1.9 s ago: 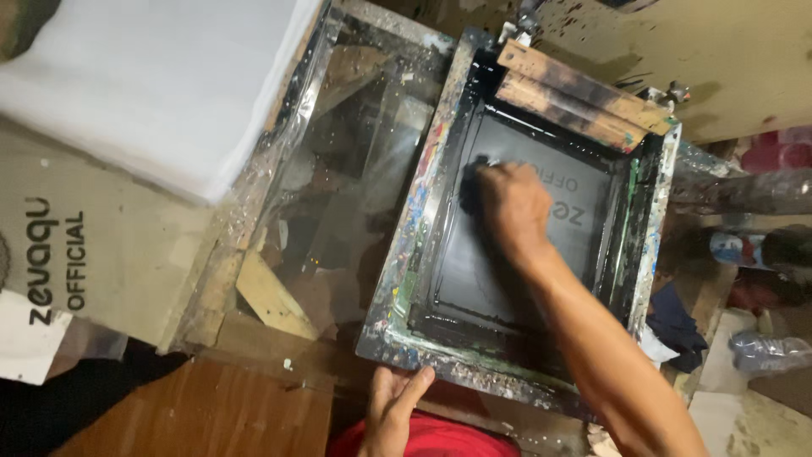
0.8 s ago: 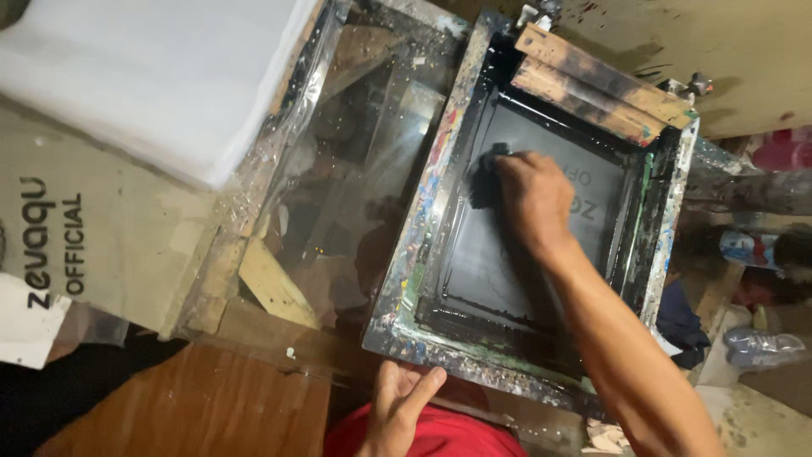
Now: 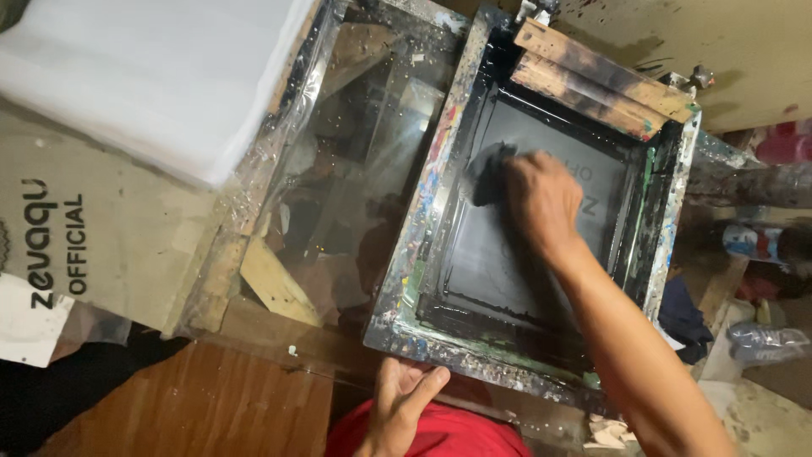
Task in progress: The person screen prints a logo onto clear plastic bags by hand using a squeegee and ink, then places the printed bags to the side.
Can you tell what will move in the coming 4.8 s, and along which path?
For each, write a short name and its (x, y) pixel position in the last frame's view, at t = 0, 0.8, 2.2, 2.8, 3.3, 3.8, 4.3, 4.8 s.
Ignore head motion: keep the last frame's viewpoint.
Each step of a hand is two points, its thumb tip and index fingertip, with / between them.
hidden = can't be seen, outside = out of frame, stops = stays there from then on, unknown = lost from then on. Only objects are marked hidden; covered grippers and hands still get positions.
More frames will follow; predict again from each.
dark wiping rag: (490, 174) (485, 177) (685, 252) stops
wooden squeegee: (598, 80) (598, 80) (598, 80) (598, 80) (602, 102) (567, 194) (556, 354) (563, 220)
paint-stained screen printing frame: (538, 216) (532, 220) (524, 220) (540, 237) (530, 225) (540, 223) stops
left hand: (439, 373)/(419, 377) (439, 376)/(426, 359) (410, 358)/(388, 374) (429, 358)/(414, 369) (425, 353)/(406, 369) (426, 355)/(409, 370) (416, 353)/(406, 378) (415, 353)/(408, 378)
right hand: (510, 171)/(506, 172) (511, 181)/(502, 178) (679, 337)/(683, 316) (646, 169)/(689, 122) (589, 125)/(612, 88) (557, 209)/(559, 181) (555, 362)/(555, 332) (561, 219)/(558, 195)

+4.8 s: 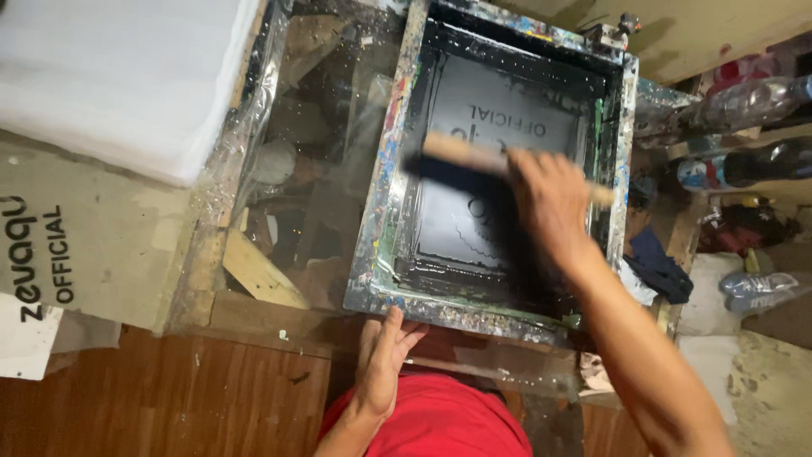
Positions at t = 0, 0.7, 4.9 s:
wooden squeegee: (514, 168) (497, 258) hidden
left hand: (393, 312)/(389, 338) (399, 310)/(393, 315) (85, 330)/(64, 338)
right hand: (514, 169)/(509, 148) (494, 279)/(485, 239) unknown

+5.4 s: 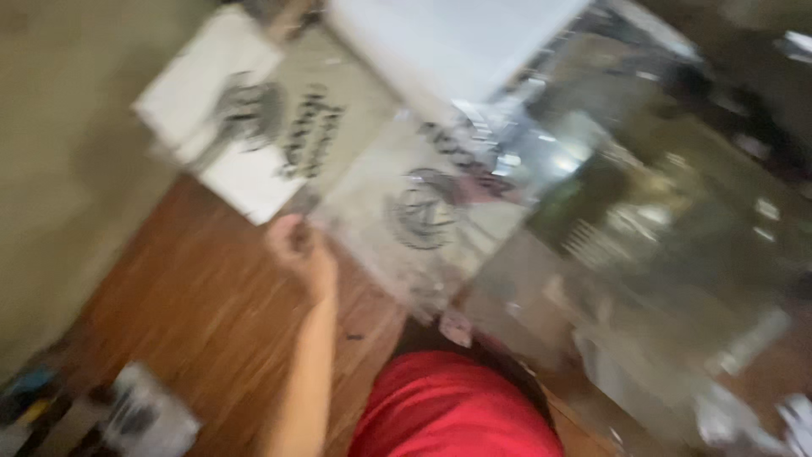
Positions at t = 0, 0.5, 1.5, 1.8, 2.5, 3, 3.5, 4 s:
wooden squeegee: hidden hidden outside (808, 198) (800, 155) (707, 334) (676, 339) (703, 281)
left hand: (310, 226)/(290, 219) (569, 324)/(567, 296) (556, 349)/(530, 344) (563, 344)/(537, 344) (557, 347)/(531, 346) (556, 341)/(530, 342) (548, 331)/(526, 315) (547, 330)/(536, 325)

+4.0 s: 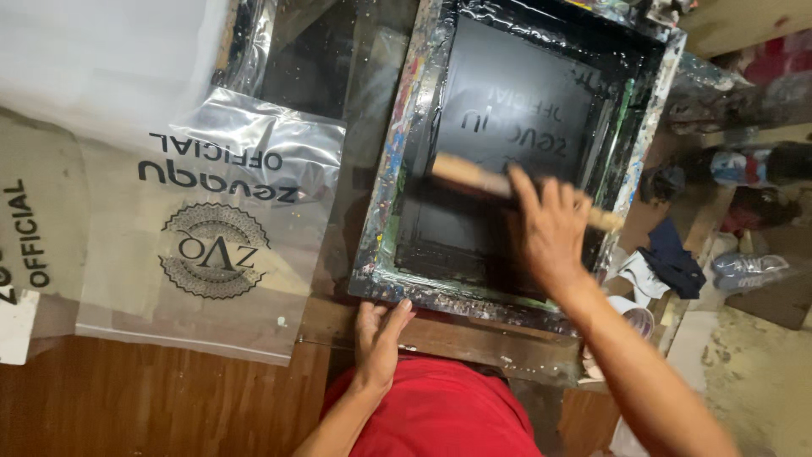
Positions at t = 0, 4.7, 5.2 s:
left hand: (404, 303)/(397, 300) (335, 320)/(328, 304) (336, 323)/(329, 304)

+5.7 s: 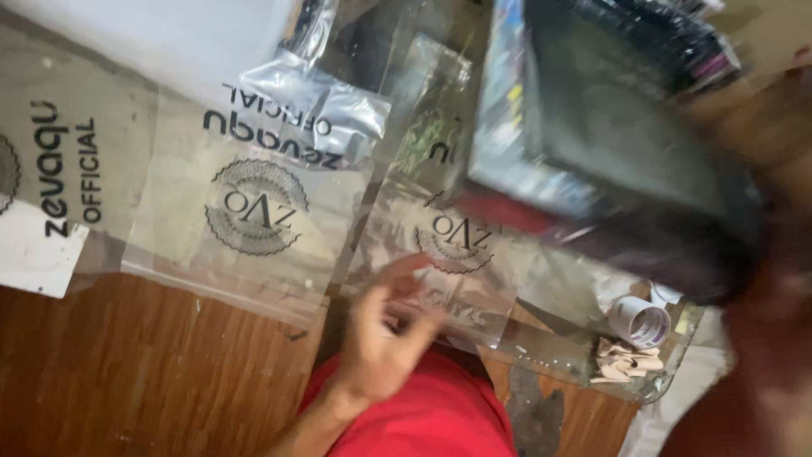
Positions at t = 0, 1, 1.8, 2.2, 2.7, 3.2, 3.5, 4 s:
wooden squeegee: hidden (619, 22) (585, 271) (578, 189) (623, 12) outside hidden hidden
paint-stained screen printing frame: (609, 140) (587, 129) (593, 142) (591, 144) (579, 122) (590, 126) (602, 145) (618, 181)
left hand: (442, 313)/(427, 264) (450, 298)/(420, 304) (450, 296)/(425, 297) (453, 297)/(419, 303) (447, 293)/(418, 301) (441, 291)/(420, 300) (438, 290)/(413, 297) (436, 288)/(409, 292)
right hand: (734, 169)/(684, 159) (604, 40)/(618, 0) (561, 290)/(557, 256) (572, 197)/(570, 166) (612, 33)/outside (621, 34)/outside (730, 272)/(754, 251) (601, 354)/(616, 339)

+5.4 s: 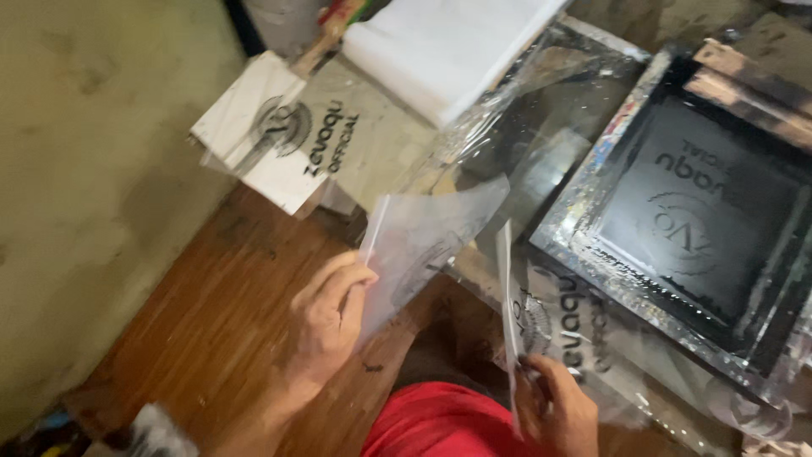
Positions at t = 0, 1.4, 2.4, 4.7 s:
clear plastic zip bag with logo: (421, 241) (142, 320) outside outside
clear plastic zip bag with logo: (558, 324) (84, 331) outside outside
left hand: (356, 276)/(372, 279) outside outside outside
right hand: (519, 375)/(523, 364) (130, 294)/(136, 284) outside unknown

